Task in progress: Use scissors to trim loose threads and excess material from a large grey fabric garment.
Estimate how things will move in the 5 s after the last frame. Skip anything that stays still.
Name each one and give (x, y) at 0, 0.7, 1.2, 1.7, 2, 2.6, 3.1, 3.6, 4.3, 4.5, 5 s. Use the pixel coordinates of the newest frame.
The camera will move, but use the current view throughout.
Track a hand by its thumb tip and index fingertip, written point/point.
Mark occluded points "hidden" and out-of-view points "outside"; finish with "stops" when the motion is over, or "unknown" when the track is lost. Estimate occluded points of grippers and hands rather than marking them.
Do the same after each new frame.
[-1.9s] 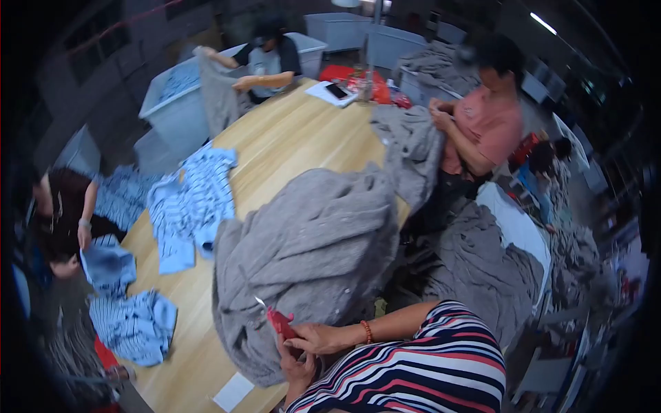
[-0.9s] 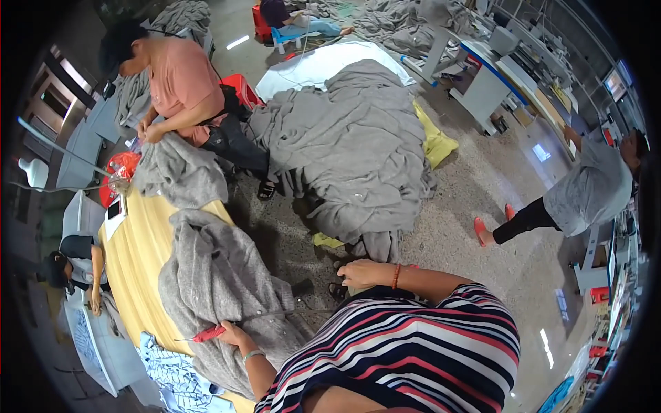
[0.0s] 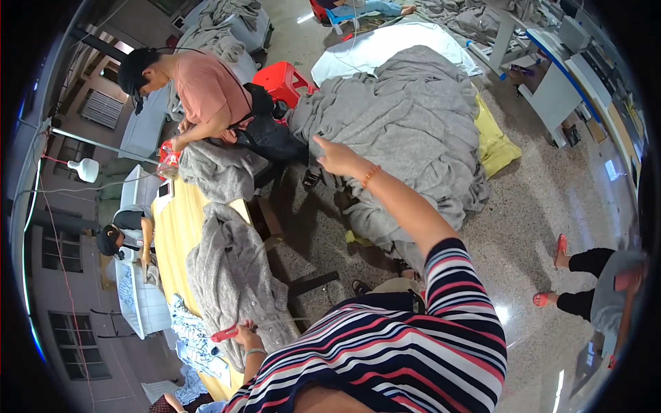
red air blow gun with metal nozzle: (225, 333) (250, 373) (247, 358) (246, 342) (248, 361) (236, 335) (242, 311) (259, 359) (271, 370) (267, 365) (250, 322)
left hand: (238, 324)/(239, 325) (257, 356)/(258, 355) (254, 345)/(254, 346) (257, 344)/(260, 342) (256, 348)/(259, 346) (246, 325)/(251, 321) (255, 302)/(260, 300) (267, 344)/(271, 341) (275, 351)/(278, 347) (272, 352)/(276, 347) (257, 310)/(263, 305)
right hand: (319, 160)/(316, 136) (315, 150)/(307, 130) (213, 160)/(200, 147) (183, 124)/(184, 120) (165, 132)/(167, 125) (288, 202)/(277, 178) (292, 100)/(277, 80) (214, 144)/(198, 138) (130, 166)/(132, 159) (124, 173)/(115, 164) (280, 303)/(266, 296)

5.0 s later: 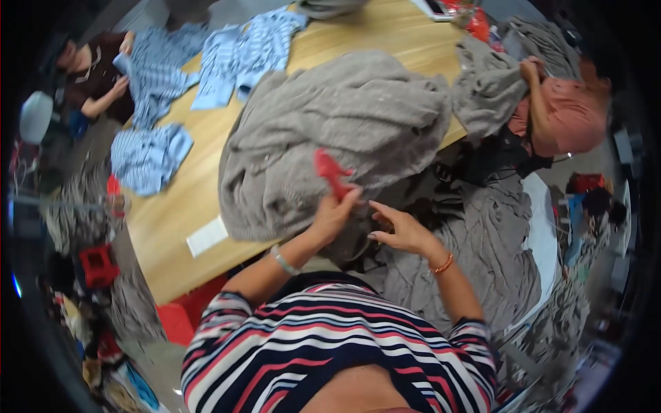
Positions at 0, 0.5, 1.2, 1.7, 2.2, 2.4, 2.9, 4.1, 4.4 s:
red air blow gun with metal nozzle: (332, 173) (383, 213) (373, 194) (384, 192) (352, 131) (361, 106) (368, 17) (318, 59) (356, 104)
grey knit cardigan: (336, 129) (336, 129) (353, 116) (328, 77) (325, 80) (329, 86) (293, 100) (299, 137) (304, 137)
left hand: (356, 192)/(360, 193) (337, 213)/(335, 201) (345, 135)/(355, 125) (296, 100)/(292, 79) (265, 139)/(269, 130) (270, 162)/(279, 151) (220, 157)/(220, 154) (261, 188)/(263, 189) (260, 159)/(268, 159)
right hand: (377, 230)/(375, 200) (387, 242)/(390, 237) (365, 206)/(374, 215) (379, 194)/(380, 190) (347, 145)/(353, 147) (347, 117)/(347, 130) (352, 36)/(351, 41) (327, 72)/(335, 66) (356, 120)/(363, 107)

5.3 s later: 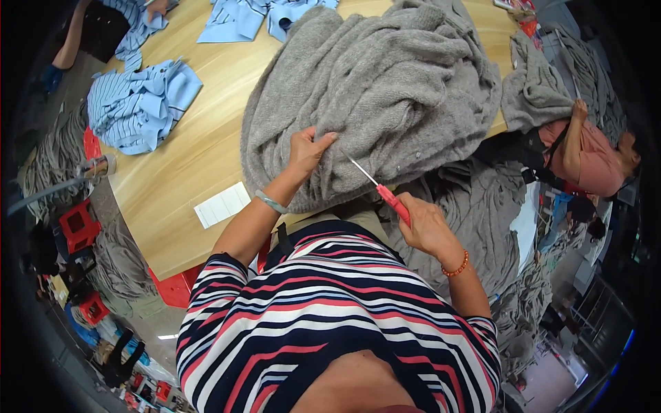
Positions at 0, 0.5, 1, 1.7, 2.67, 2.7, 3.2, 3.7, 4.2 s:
red air blow gun with metal nozzle: (393, 202) (408, 224) (415, 232) (407, 233) (408, 229) (407, 230) (437, 205) (442, 198) (436, 203)
grey knit cardigan: (382, 103) (387, 98) (386, 95) (381, 87) (380, 87) (381, 87) (383, 90) (335, 63) (364, 41)
left hand: (337, 135)/(336, 134) (322, 163)/(325, 159) (342, 172)/(344, 159) (330, 157)/(334, 149) (337, 169)/(342, 147) (334, 168)/(339, 147) (339, 155)/(327, 135) (190, 62)/(187, 62) (331, 104)/(337, 73)
right hand: (403, 216)/(403, 204) (416, 234)/(412, 220) (422, 239)/(415, 224) (413, 242)/(409, 227) (416, 241)/(412, 227) (415, 241)/(410, 227) (437, 214)/(438, 194) (441, 207)/(443, 188) (437, 210)/(436, 193)

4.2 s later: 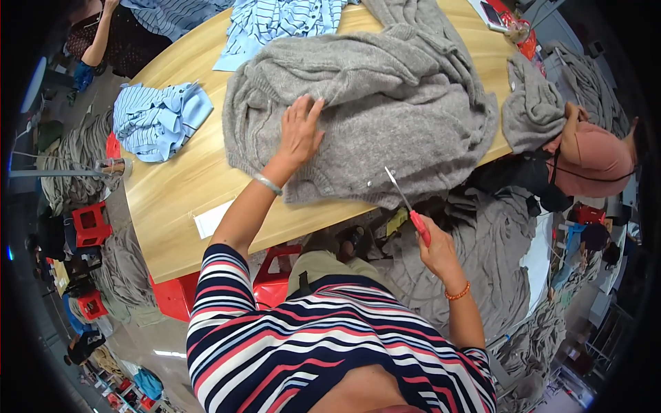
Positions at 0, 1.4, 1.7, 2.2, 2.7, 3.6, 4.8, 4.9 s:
red air blow gun with metal nozzle: (419, 226) (419, 177) (411, 167) (401, 47) (393, 43) (373, 41) (423, 202) (430, 197)
grey knit cardigan: (346, 70) (333, 78) (330, 81) (352, 38) (345, 49) (337, 96) (368, 100) (368, 99)
left hand: (318, 130)/(321, 100) (267, 75)/(263, 72) (314, 139)/(314, 121) (311, 18)/(314, 25) (277, 26)/(279, 35) (299, 227)/(295, 216) (371, 130)/(374, 125) (358, 131)/(361, 125)
right hand: (420, 234)/(419, 215) (417, 185)/(417, 166) (407, 173)/(411, 161) (389, 63)/(400, 61) (390, 63)/(383, 49) (375, 68)/(378, 71) (426, 210)/(433, 207) (429, 208)/(436, 204)

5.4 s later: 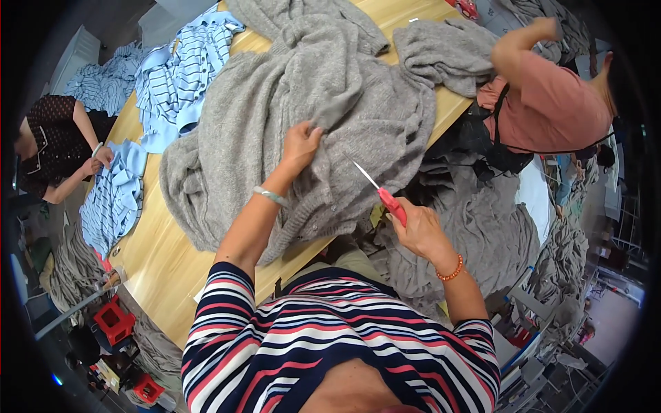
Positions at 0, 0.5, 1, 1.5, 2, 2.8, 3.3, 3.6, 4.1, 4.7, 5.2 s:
red air blow gun with metal nozzle: (391, 204) (387, 194) (367, 215) (373, 159) (377, 107) (375, 260) (339, 277) (325, 275) (315, 278) (325, 269) (366, 247)
grey knit cardigan: (289, 119) (270, 126) (262, 140) (278, 157) (308, 87) (336, 120) stops
grey knit cardigan: (372, 150) (372, 150) (372, 150) (372, 150) (372, 150) (300, 163) (293, 170) (293, 173) (291, 172) (291, 176) (288, 181)
left hand: (319, 129)/(317, 132) (295, 149)/(299, 150) (258, 190)/(241, 187) (271, 234)/(274, 194) (273, 103)/(267, 94) (323, 212)/(332, 194) (276, 227)/(276, 211) (270, 223)/(266, 210) (259, 217)/(261, 205) (262, 241)/(266, 234) (255, 237)/(254, 230)
right hand: (393, 218)/(394, 205) (386, 205)/(387, 193) (370, 223)/(368, 211) (334, 212)/(326, 195) (377, 112)/(380, 104) (374, 273)/(378, 248) (346, 289)/(341, 265) (336, 283)/(330, 263) (327, 286)/(319, 270) (334, 279)/(327, 261) (369, 255)/(366, 240)

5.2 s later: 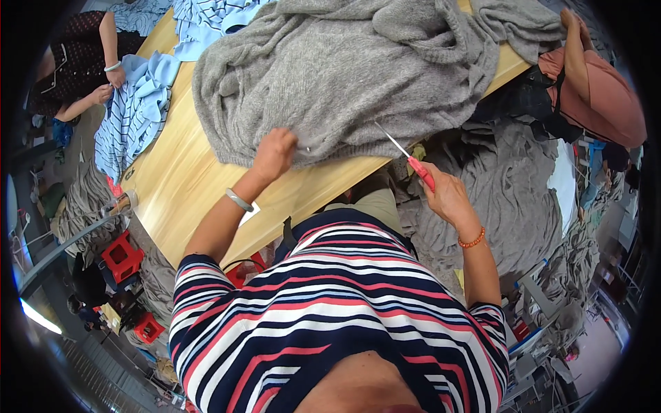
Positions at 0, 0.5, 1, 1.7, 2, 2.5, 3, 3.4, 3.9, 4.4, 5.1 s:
red air blow gun with metal nozzle: (421, 172) (434, 157) (429, 160) (495, 94) (532, 53) (463, 43) (451, 103) (452, 140) (447, 147) (442, 151) (435, 136)
grey knit cardigan: (341, 93) (366, 57) (374, 55) (494, 9) outside (408, 41) (409, 47) (408, 41) (405, 47) (399, 45) (405, 43)
left hand: (294, 148)/(295, 139) (266, 95)/(253, 80) (303, 81)/(330, 70) outside (108, 21)/outside (377, 66)/(373, 39) (388, 77)/(381, 52) (394, 88)/(399, 64) (387, 87)/(394, 57) (384, 79)/(391, 60) (382, 94)/(389, 67)
right hand: (423, 182)/(423, 165) (434, 165)/(434, 145) (424, 171)/(420, 153) (419, 39)/(437, 29) (504, 58)/(505, 34) (455, 49)/(455, 47) (452, 114)/(458, 107) (451, 152)/(459, 144) (450, 156)/(458, 152) (443, 163)/(448, 154) (441, 150)/(447, 146)

